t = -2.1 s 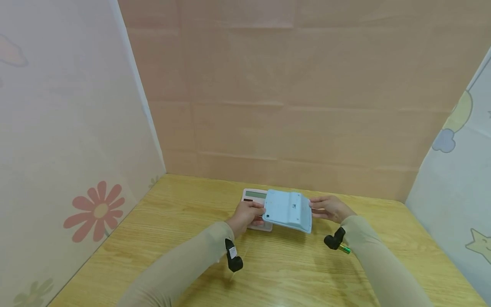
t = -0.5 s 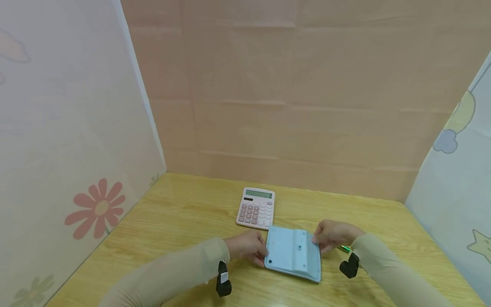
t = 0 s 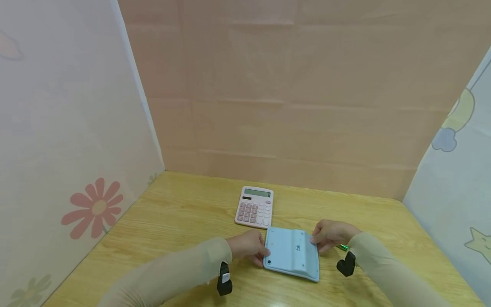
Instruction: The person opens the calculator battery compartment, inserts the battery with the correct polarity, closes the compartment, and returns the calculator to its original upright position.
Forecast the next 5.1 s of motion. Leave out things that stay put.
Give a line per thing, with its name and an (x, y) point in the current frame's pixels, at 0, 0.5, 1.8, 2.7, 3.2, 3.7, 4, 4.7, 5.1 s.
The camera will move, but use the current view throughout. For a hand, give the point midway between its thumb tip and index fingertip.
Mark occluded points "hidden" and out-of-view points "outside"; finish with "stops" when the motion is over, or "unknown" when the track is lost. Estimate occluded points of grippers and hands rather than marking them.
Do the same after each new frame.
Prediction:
right hand: (317, 244) (315, 245) (314, 245) (314, 246) (316, 243) (304, 240) (302, 244) stops

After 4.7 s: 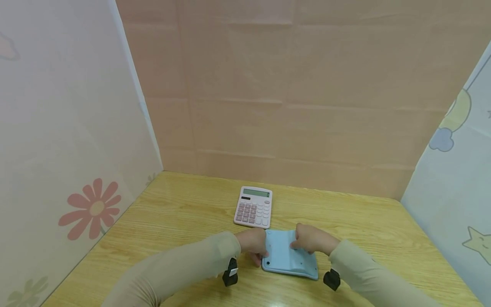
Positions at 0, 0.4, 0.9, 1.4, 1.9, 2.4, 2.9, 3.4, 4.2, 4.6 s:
light blue battery cover: hidden hidden hidden (299, 250) (300, 249) (300, 247) (300, 247) (300, 246) (303, 243) (306, 230)
right hand: (299, 247) (300, 247) (300, 247) (301, 246) (301, 245) (303, 252) (303, 252) (303, 252) (306, 250) (310, 237)

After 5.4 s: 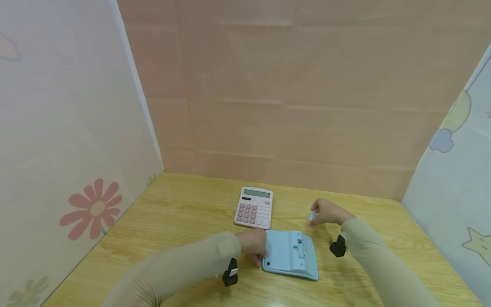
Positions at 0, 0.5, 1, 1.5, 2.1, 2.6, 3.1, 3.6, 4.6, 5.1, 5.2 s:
right hand: (316, 222) (320, 225) (319, 227) (319, 228) (319, 228) (319, 228) (318, 228) (318, 227) (334, 230) (339, 240) (339, 242)

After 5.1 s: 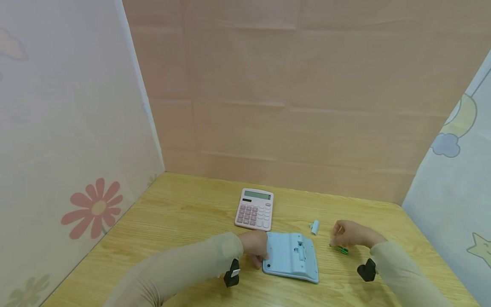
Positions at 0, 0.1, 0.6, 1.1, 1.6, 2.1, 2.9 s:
green battery: (340, 248) (341, 248) (339, 248) (339, 247) (338, 247) (325, 241) (302, 239)
right hand: (340, 243) (339, 245) (338, 249) (338, 249) (338, 249) (323, 243) (301, 237)

